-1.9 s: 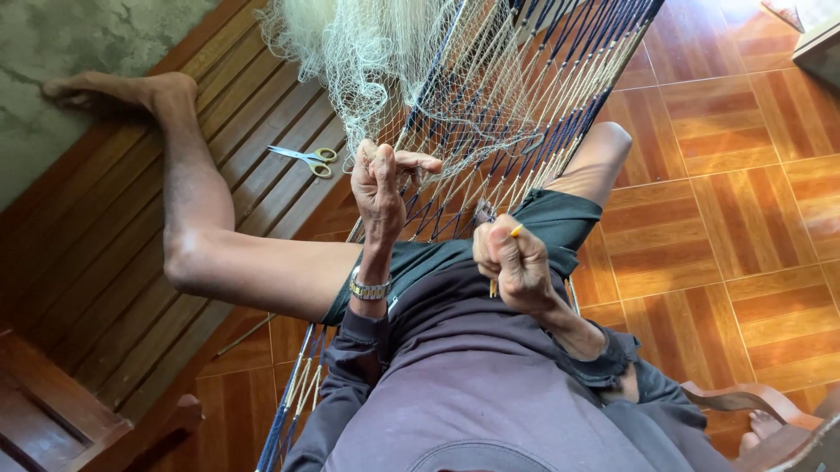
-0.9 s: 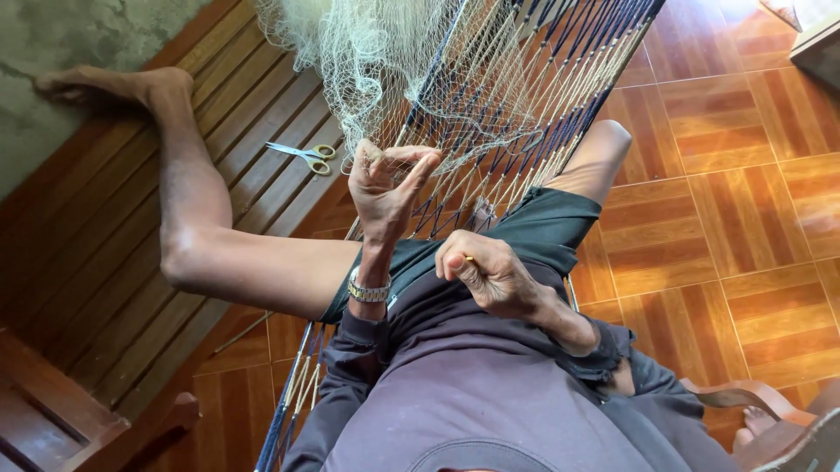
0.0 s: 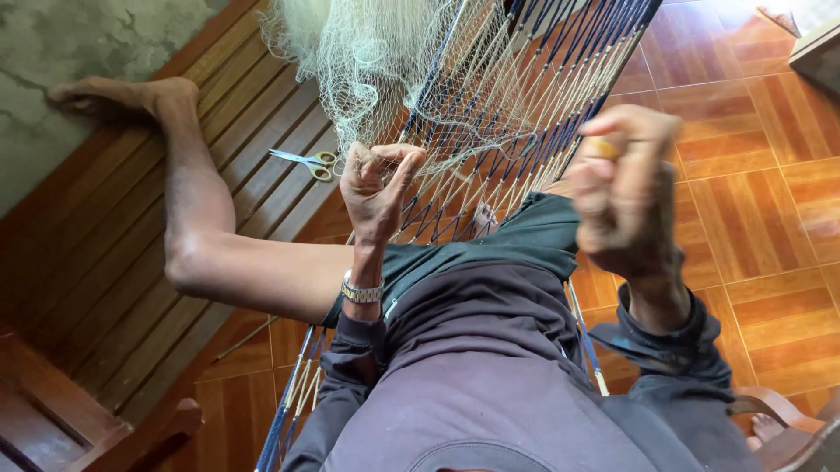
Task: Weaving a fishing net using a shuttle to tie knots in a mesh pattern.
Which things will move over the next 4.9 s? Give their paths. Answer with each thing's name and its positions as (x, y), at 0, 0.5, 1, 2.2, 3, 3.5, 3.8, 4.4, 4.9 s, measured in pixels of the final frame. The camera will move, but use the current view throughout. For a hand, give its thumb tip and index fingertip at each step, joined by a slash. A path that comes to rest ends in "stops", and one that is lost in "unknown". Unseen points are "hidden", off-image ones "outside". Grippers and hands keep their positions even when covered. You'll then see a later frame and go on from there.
yellow netting shuttle: (604, 148) (485, 118) (462, 72) (435, 240) (487, 249) (518, 228) (484, 229) (479, 274) (459, 302)
white fishing net: (400, 68) (386, 55) (374, 63) (385, 71) (395, 70) (404, 58) (410, 51) (405, 59) (408, 57)
left hand: (417, 157)/(410, 154) (418, 156)/(408, 156) (415, 155)/(400, 161) (418, 154)/(398, 159) (407, 154)/(394, 162) (407, 158)/(395, 166) (411, 155)/(398, 167) (408, 158)/(391, 171) (414, 159)/(402, 165)
right hand: (590, 164)/(599, 131) (441, 112)/(437, 120) (421, 97)/(429, 119) (439, 293)/(427, 275) (460, 244)/(447, 232) (500, 216)/(490, 195) (443, 237)/(441, 196) (454, 265)/(447, 270) (443, 292)/(421, 286)

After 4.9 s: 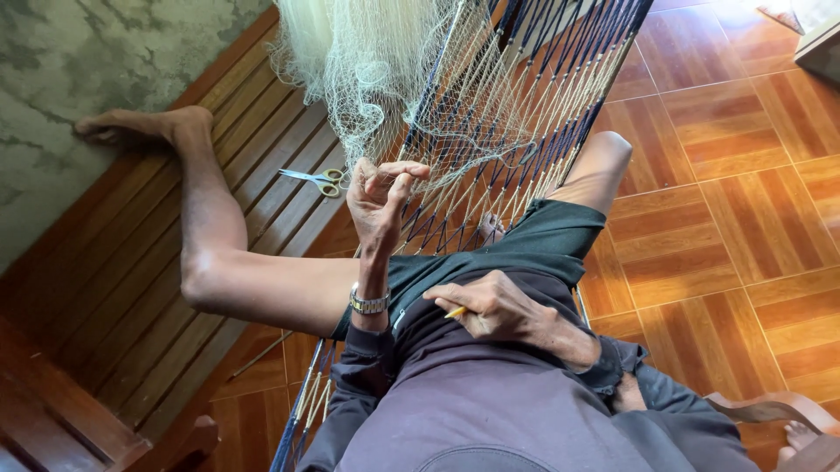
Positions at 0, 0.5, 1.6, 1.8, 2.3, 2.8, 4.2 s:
yellow netting shuttle: (461, 311) (453, 315) (451, 315) (454, 303) (486, 246) (499, 210) (446, 167)
left hand: (411, 173)/(400, 180) (419, 174)/(397, 178) (421, 168)/(403, 176) (408, 164)/(394, 176) (408, 168)/(384, 179) stops
right hand: (444, 301)/(423, 296) (443, 307)/(420, 298) (450, 314)/(447, 312) (447, 302)/(441, 300) (475, 255)/(467, 223) (498, 218)/(488, 197) (470, 167)/(451, 158)

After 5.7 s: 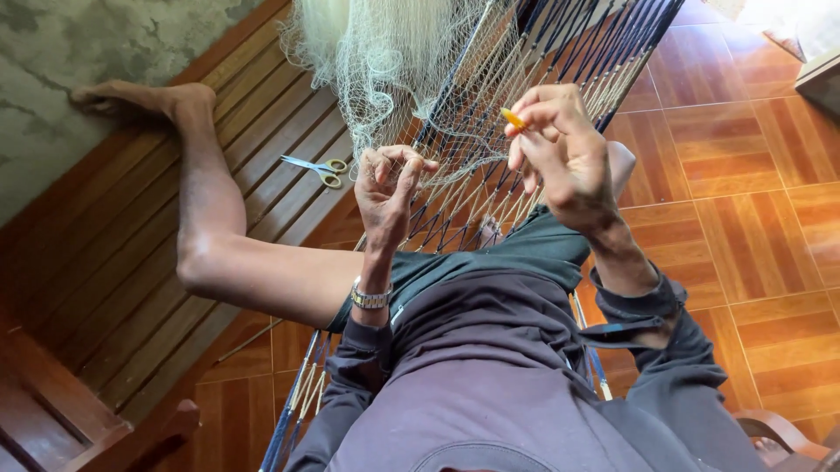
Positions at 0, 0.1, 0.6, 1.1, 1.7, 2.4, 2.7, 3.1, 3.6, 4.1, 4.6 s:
yellow netting shuttle: (517, 123) (525, 150) (467, 149) (462, 148) (457, 150) (447, 175) (450, 184) (504, 202) (519, 193) (446, 266) (407, 275)
white fishing net: (407, 73) (407, 72) (405, 69) (403, 70) (405, 64) (408, 59) (405, 51) (412, 66) stops
left hand: (413, 162)/(390, 176) (416, 159)/(399, 174) (417, 164)/(397, 175) (429, 161)/(402, 169) (423, 161)/(399, 171) (432, 169)/(401, 176) (438, 178)/(406, 183) (426, 172)/(403, 176) (426, 177)/(400, 173) (433, 179)/(403, 174) (443, 179)/(402, 171)
right hand: (526, 130)/(520, 136) (526, 160)/(513, 155) (486, 152)/(469, 142) (482, 151)/(467, 144) (475, 147)/(463, 141) (446, 188)/(450, 156) (440, 192)/(432, 173) (505, 221)/(488, 203) (490, 191)/(494, 178) (433, 268)/(418, 262) (397, 272)/(368, 251)

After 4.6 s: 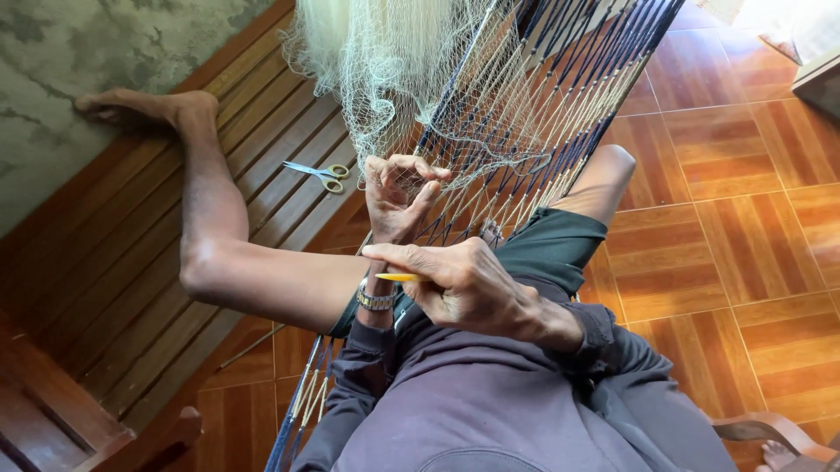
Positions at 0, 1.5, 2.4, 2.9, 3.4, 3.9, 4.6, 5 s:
yellow netting shuttle: (407, 278) (488, 268) (514, 141) (504, 144) (490, 151) (458, 166) (455, 165) (442, 203)
white fishing net: (412, 75) (408, 71) (412, 67) (410, 67) (408, 67) (412, 66) (408, 57) (398, 58)
left hand: (442, 182)/(401, 174) (417, 163)/(403, 173) (421, 169)/(405, 180) (419, 167)/(407, 179) (420, 167)/(407, 177) (428, 169)/(410, 178) stops
right hand: (397, 275)/(368, 254) (494, 283)/(473, 291) (469, 155)/(487, 152) (457, 149)/(469, 146) (453, 156)/(463, 147) (437, 189)/(433, 168) (428, 178)/(426, 167) (444, 222)/(447, 205)

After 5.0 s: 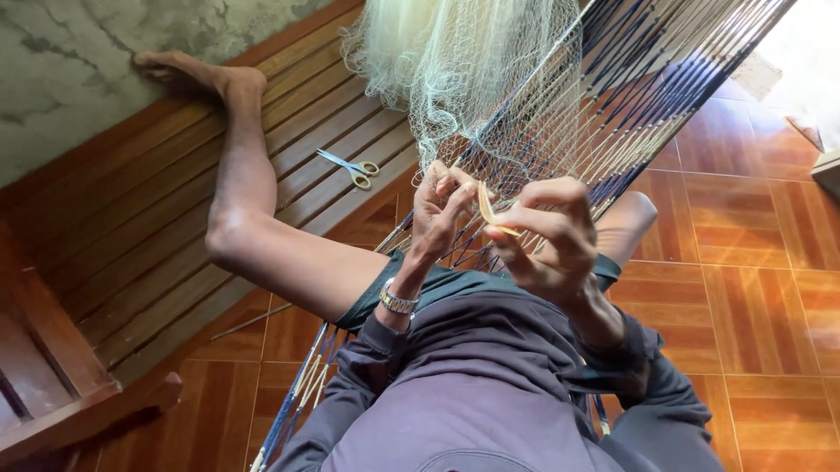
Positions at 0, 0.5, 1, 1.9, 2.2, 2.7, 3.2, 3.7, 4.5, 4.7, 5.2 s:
yellow netting shuttle: (491, 216) (583, 175) (531, 203) (543, 208) (539, 222) (528, 260) (513, 287) (495, 298) (464, 319) (466, 318) (472, 306)
white fishing net: (469, 76) (473, 74) (470, 67) (468, 104) (471, 103) (473, 105) (478, 100) stops
right hand: (489, 235)/(496, 219) (577, 191)/(579, 182) (513, 200)/(512, 193) (509, 209)/(509, 201) (518, 223)/(516, 230) (502, 257)/(502, 263) (485, 286)/(474, 284) (474, 299)/(461, 291) (449, 304)/(431, 299) (449, 302)/(430, 294) (457, 302)/(441, 293)

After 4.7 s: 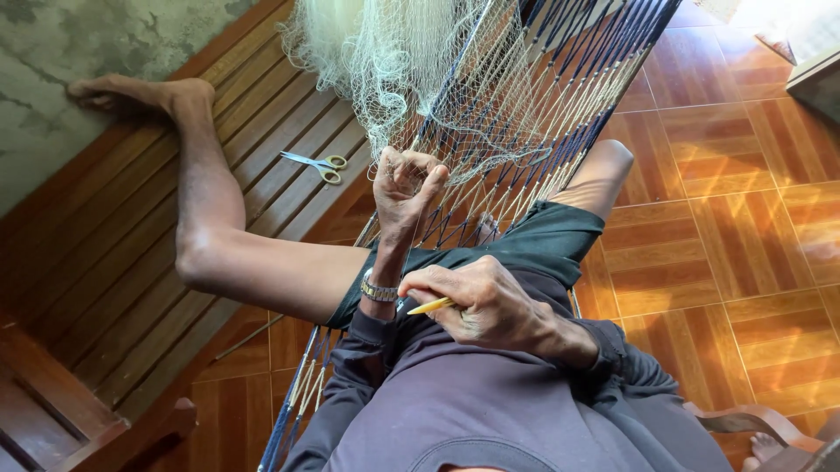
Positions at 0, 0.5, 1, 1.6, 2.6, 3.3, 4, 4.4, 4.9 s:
yellow netting shuttle: (434, 305) (439, 293) (456, 266) (493, 241) (468, 161) (462, 158) (441, 184) (488, 202) (503, 228)
left hand: (446, 168)/(419, 174) (447, 165)/(423, 169) (420, 159)/(409, 170) (412, 161)/(402, 178) (415, 163)/(405, 179) (417, 164)/(406, 182) (422, 169)/(410, 183) (402, 174)/(408, 174) (399, 167)/(405, 167)
right hand: (415, 293)/(394, 288) (423, 291)/(405, 285) (439, 270)/(427, 248) (512, 245)/(501, 239) (474, 163)/(469, 157) (466, 160)/(466, 154) (437, 186)/(420, 168) (501, 227)/(485, 210) (487, 228)/(475, 217)

